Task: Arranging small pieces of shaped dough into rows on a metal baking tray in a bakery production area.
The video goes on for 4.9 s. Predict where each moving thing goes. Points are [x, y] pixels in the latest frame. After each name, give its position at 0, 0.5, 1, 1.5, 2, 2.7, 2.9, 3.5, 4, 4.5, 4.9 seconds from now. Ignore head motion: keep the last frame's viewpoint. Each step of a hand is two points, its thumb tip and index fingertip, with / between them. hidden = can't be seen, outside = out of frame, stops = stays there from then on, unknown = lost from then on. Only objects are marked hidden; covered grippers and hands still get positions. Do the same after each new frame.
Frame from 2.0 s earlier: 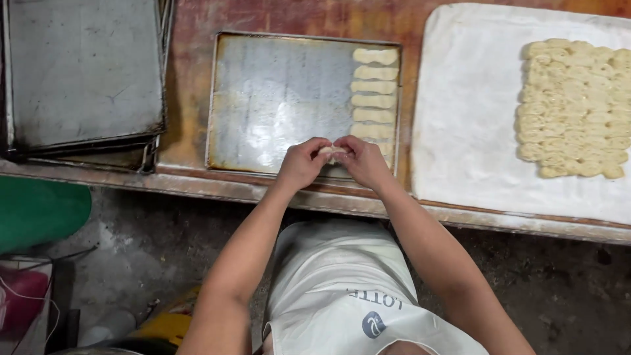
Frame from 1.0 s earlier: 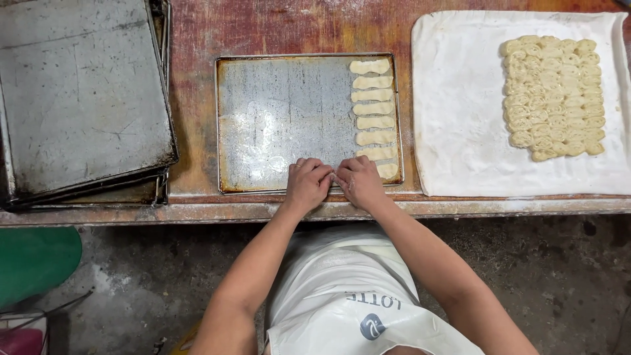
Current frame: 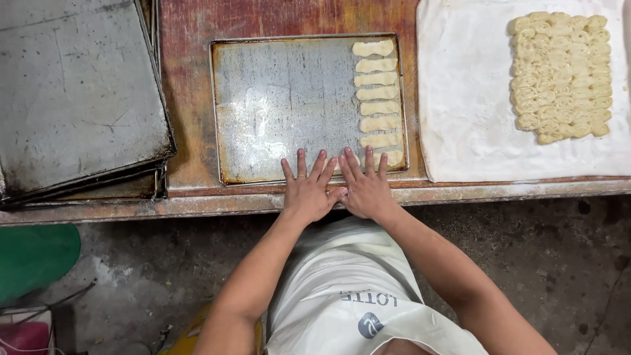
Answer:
small dough strip: hidden hidden [534, 138] [421, 131] [335, 145] stops
small dough strip: hidden hidden hidden hidden hidden hidden hidden [524, 127] [507, 131] [331, 129] [333, 134]
left hand: [348, 189]/[333, 161] [361, 171]/[347, 140] [529, 149]/[527, 137] [345, 122]/[344, 118] [328, 153]/[330, 141] [328, 148]/[328, 130] [348, 170]/[334, 144] [433, 138]/[431, 119] [423, 126]/[419, 119] [305, 130]/[303, 125] [332, 138]/[330, 130]
right hand: [334, 191]/[340, 160] [389, 169]/[399, 137] [524, 141]/[529, 140] [434, 127]/[433, 123] [337, 151]/[338, 139] [339, 154]/[342, 136] [333, 171]/[337, 146] [506, 135]/[507, 130] [502, 138]/[503, 137] [358, 136]/[353, 122] [338, 138]/[341, 134]

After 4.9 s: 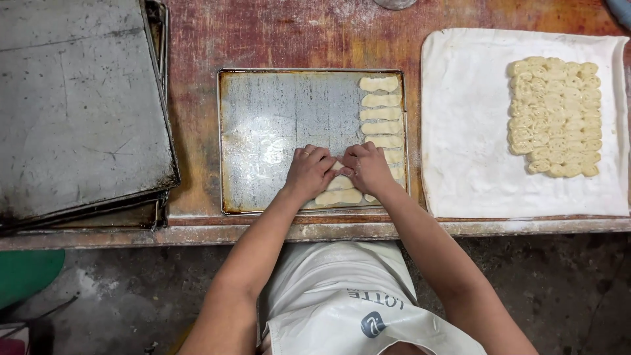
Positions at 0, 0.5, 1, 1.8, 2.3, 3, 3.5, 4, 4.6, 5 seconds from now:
small dough strip: hidden hidden hidden [475, 154] [324, 152] hidden hidden [332, 151] stops
small dough strip: hidden hidden hidden hidden hidden hidden hidden [522, 142] [405, 136] [335, 139]
left hand: [337, 170]/[334, 162] [350, 187]/[341, 160] [347, 184]/[333, 157] [376, 147]/[371, 137] [321, 159]/[319, 144] [344, 169]/[334, 141] [357, 157]/[344, 130] [520, 144]/[520, 137] [411, 144]/[410, 129] [329, 143]/[331, 128]
right hand: [342, 169]/[345, 165] [332, 186]/[337, 158] [362, 191]/[366, 156] [476, 159]/[476, 157] [340, 157]/[341, 146] [328, 168]/[332, 143] [367, 178]/[375, 145] [519, 159]/[523, 152] [417, 138]/[411, 126] [342, 140]/[343, 133]

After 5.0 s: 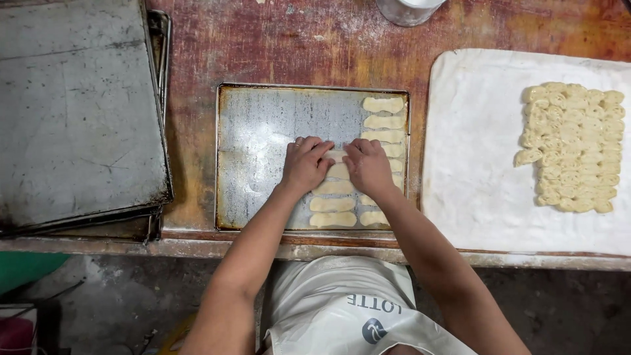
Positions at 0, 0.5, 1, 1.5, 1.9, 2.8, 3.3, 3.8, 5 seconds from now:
small dough strip: [527, 157] [527, 157] [527, 157] [534, 158] [435, 165] [333, 156] [332, 148] [331, 140] [331, 140]
small dough strip: hidden hidden hidden hidden hidden hidden hidden [535, 140] [332, 127]
left hand: [330, 160]/[333, 145] [347, 177]/[339, 146] [382, 166]/[375, 138] [525, 164]/[525, 161] [432, 172]/[435, 155] [337, 152]/[334, 130] [354, 153]/[343, 122] [531, 144]/[533, 138] [329, 127]/[329, 123]
right hand: [344, 158]/[345, 150] [337, 178]/[336, 147] [398, 175]/[411, 144] [533, 174]/[536, 168] [444, 168]/[441, 154] [329, 156]/[335, 133] [361, 169]/[373, 134] [529, 160]/[535, 148] [335, 129]/[338, 126]

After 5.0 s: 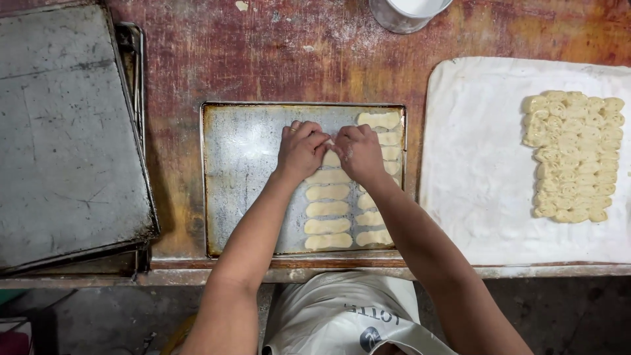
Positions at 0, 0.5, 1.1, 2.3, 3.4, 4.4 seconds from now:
small dough strip: hidden hidden hidden [478, 169] [331, 124] [326, 122]
left hand: [327, 144]/[327, 140] [346, 173]/[333, 140] [449, 156]/[451, 145] [470, 175]/[469, 158] [322, 125]/[325, 120] [355, 146]/[353, 125]
right hand: [333, 146]/[336, 142] [337, 173]/[338, 140] [476, 169]/[482, 149] [491, 177]/[487, 167] [336, 124]/[341, 123] [409, 172]/[415, 151]

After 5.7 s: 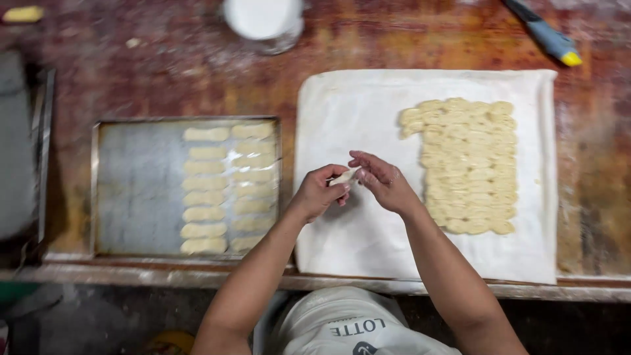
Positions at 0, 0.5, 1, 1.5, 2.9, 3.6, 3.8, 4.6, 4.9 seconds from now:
small dough strip: [344, 177] [160, 239] [161, 245] hidden [152, 251] stops
small dough strip: hidden hidden hidden hidden [413, 134] [281, 183] [204, 212] [165, 231] [161, 232]
left hand: [348, 187]/[350, 174] [160, 243]/[159, 232] [155, 249]/[157, 243] [139, 277]/[147, 243] [406, 141]/[409, 135] [285, 189]/[287, 174] [203, 218]/[203, 206] [157, 234]/[158, 234] [137, 265]/[146, 233]
right hand: [359, 173]/[352, 158] [167, 244]/[167, 235] [166, 250]/[169, 241] [147, 271]/[155, 242] [417, 136]/[412, 125] [287, 187]/[284, 178] [209, 215]/[210, 206] [165, 236]/[172, 235] [142, 260]/[149, 230]

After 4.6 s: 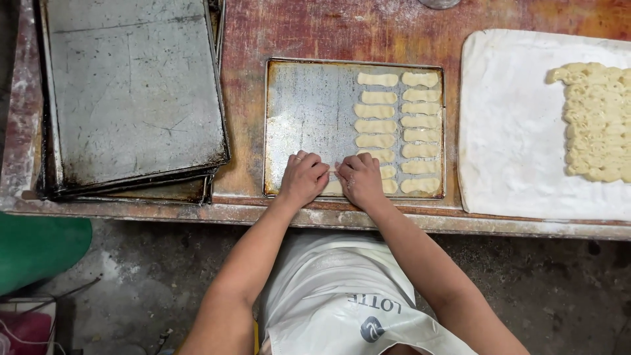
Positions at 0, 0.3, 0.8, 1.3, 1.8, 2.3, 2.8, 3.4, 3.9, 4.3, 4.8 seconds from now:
small dough strip: [560, 74] [560, 74] [560, 74] [560, 74] [546, 92] [437, 131] [330, 156] [328, 154] stops
left hand: [327, 172]/[323, 174] [344, 191]/[334, 166] [348, 177]/[333, 148] [543, 104]/[548, 91] [538, 98]/[535, 97] [428, 142]/[428, 129] [318, 159]/[318, 146] [322, 157]/[320, 155] [336, 176]/[323, 152] [421, 164]/[417, 141] [572, 174]/[574, 166]
right hand: [337, 174]/[341, 174] [331, 192]/[331, 165] [361, 185]/[370, 149] [557, 97]/[561, 86] [569, 84]/[563, 83] [442, 135]/[440, 125] [341, 156]/[341, 152] [334, 159]/[338, 158] [328, 182]/[334, 151] [435, 168]/[447, 142] [578, 179]/[576, 177]

